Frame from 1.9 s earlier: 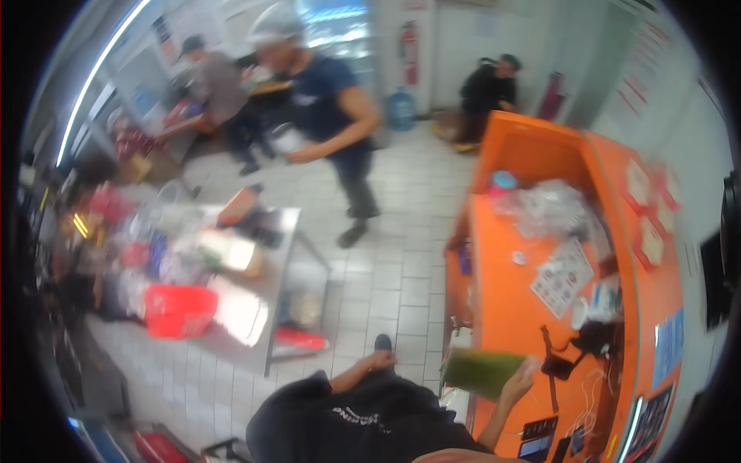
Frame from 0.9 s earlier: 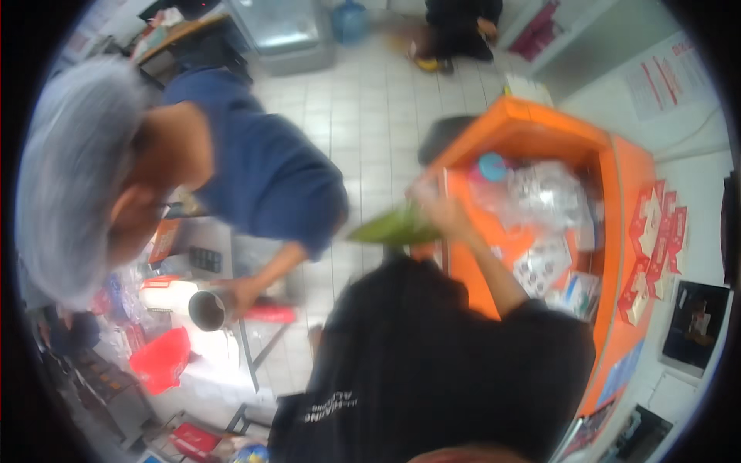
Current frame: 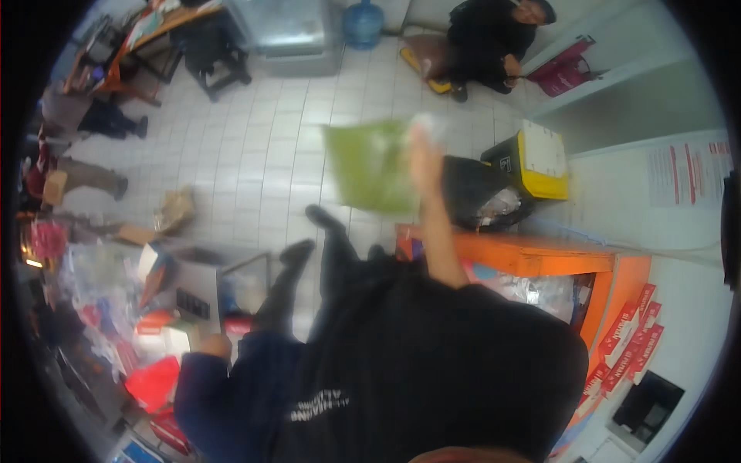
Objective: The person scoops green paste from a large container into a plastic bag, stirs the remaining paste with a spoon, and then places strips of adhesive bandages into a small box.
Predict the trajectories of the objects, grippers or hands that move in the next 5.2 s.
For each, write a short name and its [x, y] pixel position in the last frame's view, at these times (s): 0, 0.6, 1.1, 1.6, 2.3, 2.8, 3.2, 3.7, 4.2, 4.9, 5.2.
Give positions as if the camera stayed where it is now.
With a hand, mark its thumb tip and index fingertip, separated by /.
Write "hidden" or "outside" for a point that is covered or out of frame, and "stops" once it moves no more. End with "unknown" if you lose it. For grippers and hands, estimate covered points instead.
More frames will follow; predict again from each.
plastic bag of green paste: [370, 166] [241, 99] [188, 26] [139, 68] [144, 100] [131, 196] [142, 240] [136, 224] stops
black smartphone: [192, 304] [192, 304] [192, 304] [192, 304] [192, 304] [197, 300] [203, 302] [204, 297] [202, 298] [210, 295] [208, 296]
left hand: [311, 272]/[314, 273] [265, 235]/[271, 235] [284, 241]/[293, 245] [219, 200]/[225, 203] [210, 302]/[208, 318] [208, 283]/[207, 313] [207, 284]/[216, 316] [209, 272]/[215, 293] [205, 277]/[209, 293] [213, 267]/[219, 291] [210, 268]/[215, 295]
right hand: [381, 155]/[380, 163] [233, 58]/[234, 66] [176, 23]/[189, 21] [131, 50]/[139, 47] [124, 102]/[130, 96] [120, 197]/[127, 192] [134, 245]/[138, 244] [128, 226]/[130, 226] stops

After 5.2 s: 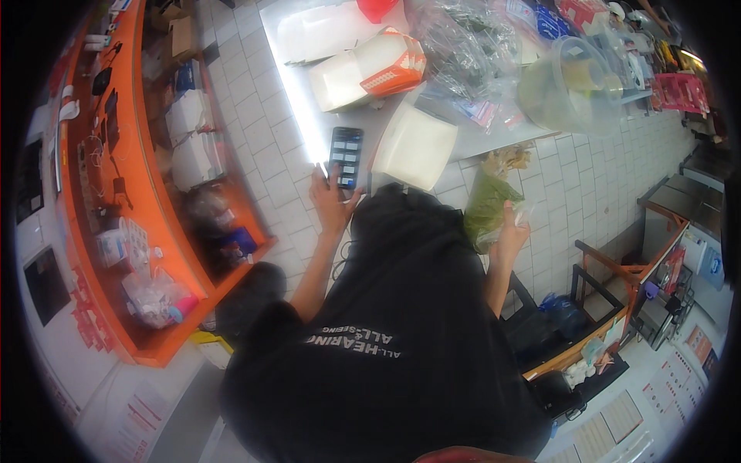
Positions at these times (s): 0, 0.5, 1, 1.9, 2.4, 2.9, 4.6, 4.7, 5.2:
plastic bag of green paste: [490, 210] [489, 208] [488, 202] [533, 148] [541, 137] [540, 139] [524, 151] [522, 150] [516, 147]
white paper food box: [415, 148] [415, 148] [432, 151] [428, 135] stops
black long-handled spoon: hidden hidden hidden hidden [570, 89] [534, 105] [500, 108] [519, 103] [518, 117]
left hand: [359, 188]/[336, 164] [361, 184]/[332, 162] [395, 146]/[402, 129] [509, 169]/[519, 153] [509, 146]/[522, 139] [516, 145]/[526, 138] [499, 159]/[508, 153] [497, 160]/[507, 154] [491, 153]/[501, 145]
right hand: [508, 201]/[510, 197] [506, 201]/[509, 197] [507, 195]/[507, 191] [545, 149]/[546, 144] [558, 161]/[568, 155] [545, 93]/[537, 91] [509, 122]/[507, 116] [525, 121]/[522, 114] [542, 77]/[540, 77]

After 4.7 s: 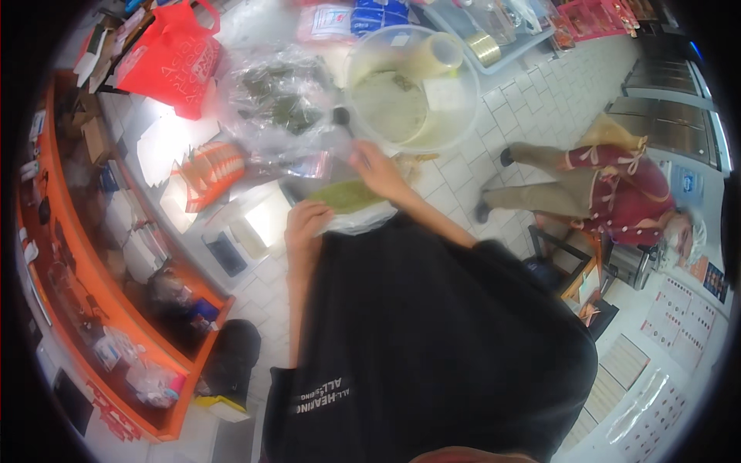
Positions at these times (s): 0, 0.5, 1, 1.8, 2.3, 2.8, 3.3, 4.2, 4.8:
plastic bag of green paste: [348, 201] [343, 198] [338, 192] [327, 196] [330, 204] [335, 200] [344, 207] stops
left hand: [323, 225]/[327, 219] [317, 219]/[321, 209] [317, 218]/[316, 207] [292, 226]/[292, 211] [301, 240]/[303, 219] [323, 227]/[321, 225] [344, 227]/[343, 207] [345, 228]/[342, 212] [345, 200]/[344, 198]
right hand: [353, 158]/[352, 148] [389, 75]/[388, 74] [382, 76]/[385, 73] [452, 93]/[452, 93] [443, 180]/[431, 177] [377, 208]/[368, 199] [367, 209]/[367, 208] [369, 202]/[365, 201] [383, 201]/[375, 197]

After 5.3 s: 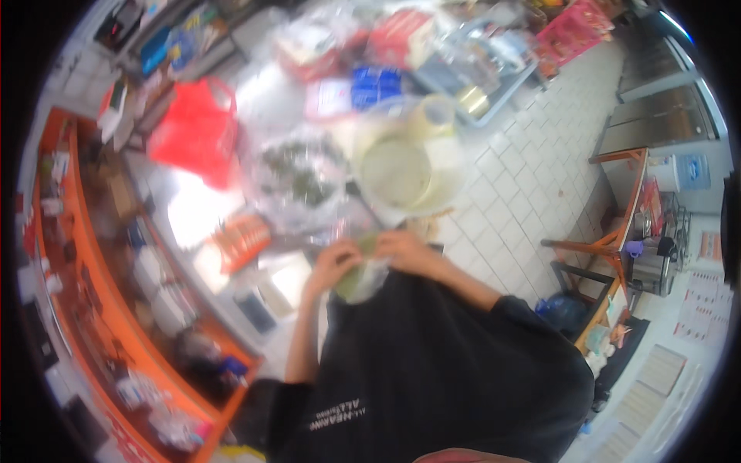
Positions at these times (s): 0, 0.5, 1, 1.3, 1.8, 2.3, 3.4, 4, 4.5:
right hand: [387, 256]/[378, 255] [386, 254]/[380, 250] [385, 255]/[379, 250] [381, 256]/[379, 249] [380, 255]/[373, 248] [380, 255]/[378, 250] [365, 256]/[371, 254] stops

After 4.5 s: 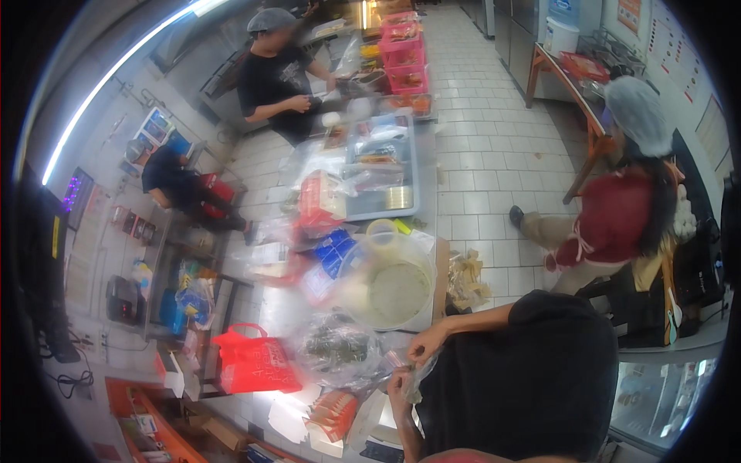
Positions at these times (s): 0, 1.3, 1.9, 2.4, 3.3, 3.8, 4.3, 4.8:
plastic bag of green paste: [418, 377] [426, 380] [424, 375] [432, 371] [399, 289] [401, 263] [411, 263] [413, 262]
left hand: [412, 374]/[412, 377] [398, 375]/[407, 382] [425, 384]/[411, 378] [418, 392]/[416, 383] [362, 286]/[355, 281] [360, 276]/[356, 296] [367, 283]/[358, 283] [358, 273]/[357, 271]
right hand: [419, 369]/[424, 360] [426, 381]/[427, 377] [419, 377]/[418, 374] [421, 375]/[420, 372] [442, 255]/[393, 262] [423, 251]/[422, 238] [425, 252]/[428, 229] [429, 256]/[430, 227]

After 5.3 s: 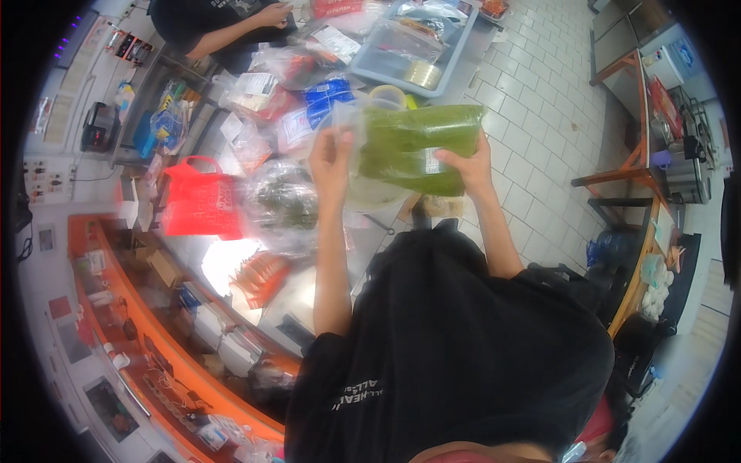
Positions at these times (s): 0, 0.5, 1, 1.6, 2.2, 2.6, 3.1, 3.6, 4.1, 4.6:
plastic bag of green paste: [415, 148] [413, 148] [410, 150] [410, 143] [405, 147] [411, 135] [385, 138] [391, 143] stops
left hand: [347, 131]/[347, 129] [340, 130]/[342, 128] [343, 142]/[339, 135] [344, 146]/[340, 141] [342, 148]/[337, 144] [352, 152]/[342, 143] [336, 170]/[330, 168] [338, 174]/[330, 171] stops
right hand: [434, 152]/[449, 118] [435, 151]/[448, 117] [432, 149]/[444, 115] [430, 146]/[440, 107] [427, 139]/[433, 104] [435, 120]/[438, 86] [402, 131]/[406, 91] [404, 139]/[410, 97] [408, 136]/[416, 91] [411, 128]/[427, 89]

